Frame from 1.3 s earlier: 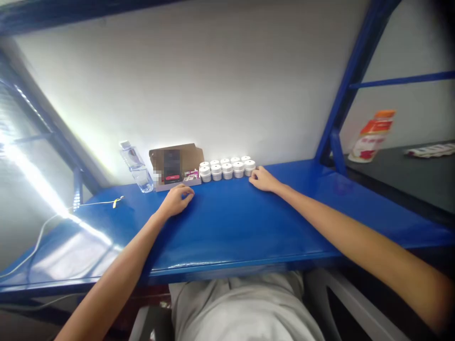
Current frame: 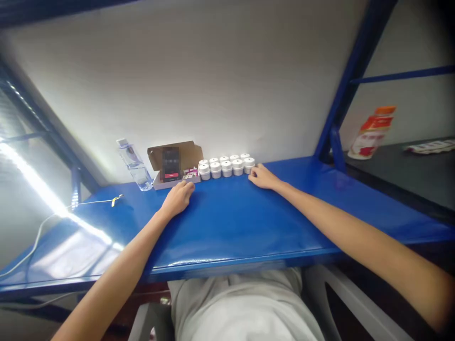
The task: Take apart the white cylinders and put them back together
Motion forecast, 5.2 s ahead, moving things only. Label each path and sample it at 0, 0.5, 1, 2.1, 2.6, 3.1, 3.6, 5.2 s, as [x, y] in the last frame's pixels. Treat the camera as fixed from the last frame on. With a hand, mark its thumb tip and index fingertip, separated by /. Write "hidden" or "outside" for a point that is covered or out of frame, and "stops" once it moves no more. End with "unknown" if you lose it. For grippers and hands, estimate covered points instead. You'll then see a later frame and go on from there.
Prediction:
white cylinder cap: [250, 161] [250, 161] [250, 161] [250, 161] [250, 161] [250, 161] [250, 161] [228, 192]
white cylinder base: [249, 169] [249, 169] [249, 169] [249, 169] [249, 169] [249, 169] [249, 169] [219, 198]
left hand: [193, 190]/[195, 192] [193, 191]/[193, 193] [194, 192]/[193, 195] [191, 189]/[191, 193] [189, 192]/[192, 194] [197, 194]/[191, 196] [193, 192]/[193, 190] [225, 208]/[219, 195]
right hand: [251, 177]/[253, 179] [251, 177]/[253, 179] [251, 177]/[253, 179] [251, 177]/[253, 179] [251, 178]/[253, 179] [251, 177]/[253, 179] [251, 177]/[254, 178] [222, 175]/[219, 188]

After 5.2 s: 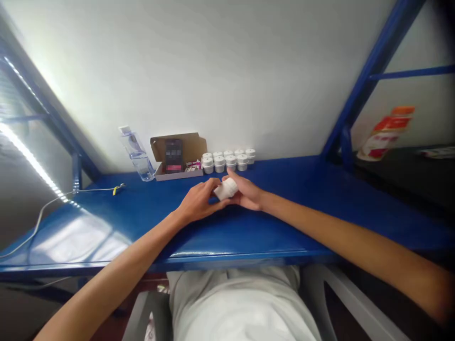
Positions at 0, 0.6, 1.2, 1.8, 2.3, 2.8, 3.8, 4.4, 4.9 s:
white cylinder cap: [231, 186] [231, 196] [231, 194] [223, 185] [241, 167] [261, 162] [261, 157] hidden hidden
white cylinder base: [222, 191] [228, 203] [224, 197] [211, 187] [196, 170] [191, 174] [192, 173] [177, 185] [148, 182]
left hand: [228, 202]/[222, 188] [229, 208]/[232, 194] [231, 205]/[221, 196] [216, 187]/[204, 191] [191, 167]/[194, 176] [193, 175]/[187, 173] [196, 173]/[190, 177] [183, 189]/[175, 184] [156, 186]/[146, 183]

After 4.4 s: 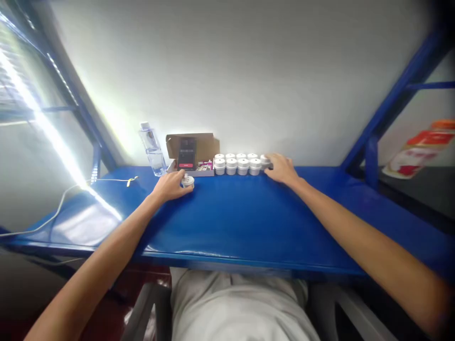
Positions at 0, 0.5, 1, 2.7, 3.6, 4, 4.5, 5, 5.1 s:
white cylinder base: [188, 182] [161, 176] stops
white cylinder cap: [264, 159] [266, 164] [267, 175] [279, 166] stops
white cylinder base: [264, 167] [265, 171] [267, 185] [202, 170] [185, 177] [184, 177] [172, 177] stops
white cylinder cap: [255, 163] [255, 163] [255, 163] [255, 163] [253, 164] [255, 172] [255, 175] [243, 183] [242, 183]
white cylinder base: [255, 170] [255, 170] [255, 170] [255, 170] [253, 172] [254, 180] [253, 185] [237, 186] [234, 186]
left hand: [193, 187]/[185, 181] [167, 181]/[157, 178] [166, 178]/[154, 172] [204, 170]/[202, 168] [183, 174]/[178, 171] [187, 173]/[182, 171] [171, 174]/[173, 170] [226, 186]/[223, 174] [241, 198]/[237, 179]
right hand: [267, 168]/[264, 157] [262, 169]/[268, 161] [263, 181]/[266, 177] [272, 170]/[281, 165] [254, 176]/[251, 161] [250, 175]/[251, 170] [246, 177]/[253, 176] [238, 169]/[240, 181] [237, 168]/[236, 185]

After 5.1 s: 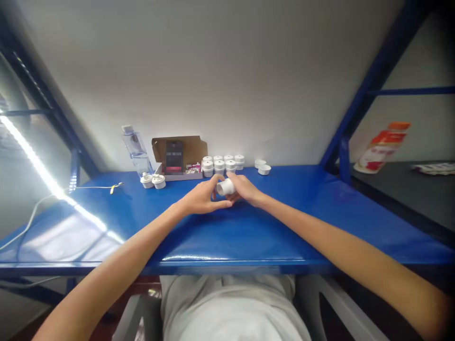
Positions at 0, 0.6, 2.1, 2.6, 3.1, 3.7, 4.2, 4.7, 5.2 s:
white cylinder cap: [230, 186] [232, 187] [252, 170] [250, 164] stops
white cylinder base: [222, 189] [225, 187] [207, 183] [208, 184] [180, 181] [172, 181] stops
white cylinder cap: [239, 158] [239, 158] [239, 158] [239, 158] [237, 161] [242, 179] [229, 190] [234, 190] [242, 172]
white cylinder base: [240, 166] [240, 166] [240, 166] [240, 166] [238, 169] [240, 188] [221, 190] [227, 192] [204, 174]
left hand: [229, 201]/[225, 181] [216, 193]/[232, 190] [211, 185]/[209, 179] [211, 190]/[207, 183] [185, 186]/[180, 177] [210, 189]/[209, 177] [229, 194]/[227, 182] [234, 199]/[226, 188] [205, 173]/[202, 172]
right hand: [225, 170]/[225, 188] [223, 175]/[228, 188] [249, 177]/[250, 177] [248, 178]/[247, 168] [238, 172]/[236, 159] [239, 182]/[238, 177] [226, 181]/[225, 190] [223, 176]/[225, 188] [241, 177]/[238, 169]

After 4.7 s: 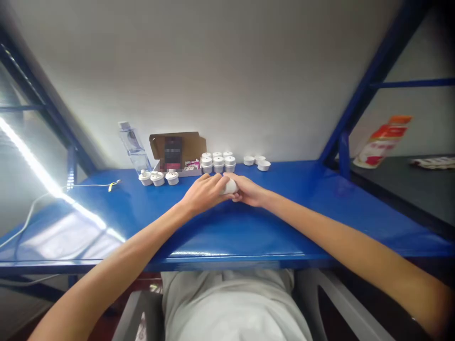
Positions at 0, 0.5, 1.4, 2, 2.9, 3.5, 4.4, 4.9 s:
white cylinder cap: [233, 186] [241, 168] [249, 166] [251, 168] [252, 166] stops
white cylinder base: [226, 188] [202, 170] [186, 175] stops
white cylinder cap: [230, 161] [230, 161] [230, 161] [230, 161] [232, 163] [219, 178] [223, 181] [228, 178]
white cylinder base: [230, 169] [230, 169] [230, 169] [230, 169] [235, 170] [225, 173] [213, 182] [219, 180]
left hand: [234, 195]/[226, 184] [204, 169]/[201, 169] [188, 178]/[183, 172] [186, 178]/[184, 168] [201, 181]/[200, 170] [211, 191]/[213, 180] [223, 192]/[217, 168] [220, 187]/[224, 177]
right hand: [223, 172]/[224, 184] [240, 173]/[237, 164] [250, 170]/[250, 173] [248, 172]/[248, 172] [236, 177]/[234, 166] [227, 185]/[227, 170] [221, 177]/[220, 182] [225, 167]/[225, 182]

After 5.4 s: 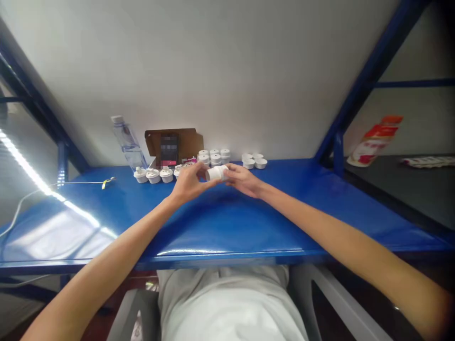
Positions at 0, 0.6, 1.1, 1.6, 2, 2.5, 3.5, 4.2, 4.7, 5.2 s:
white cylinder cap: [223, 172] [233, 172] [237, 169] [240, 169] [238, 169] [236, 159] stops
white cylinder base: [213, 174] [208, 174] [207, 174] [209, 176] [207, 175] [204, 175] [199, 175] [193, 172] [189, 170] [189, 170]
white cylinder: [225, 155] [225, 155] [225, 155] [225, 155] [225, 155] [225, 155] [225, 155] [225, 155] [224, 157] [226, 181]
left hand: [219, 181]/[211, 174] [208, 172]/[206, 173] [209, 174]/[203, 175] [210, 176]/[205, 176] [209, 175]/[204, 175] [206, 176]/[204, 173] [200, 181]/[198, 170] [196, 175]/[193, 164] [211, 186]/[211, 177] [218, 192]/[218, 177]
right hand: [223, 172]/[220, 171] [230, 176]/[238, 171] [236, 172]/[238, 166] [239, 169]/[240, 165] [237, 177]/[239, 178] [235, 178]/[232, 166] [229, 175]/[231, 163] [229, 176]/[232, 163] [227, 169]/[223, 152] [223, 177]/[227, 170]

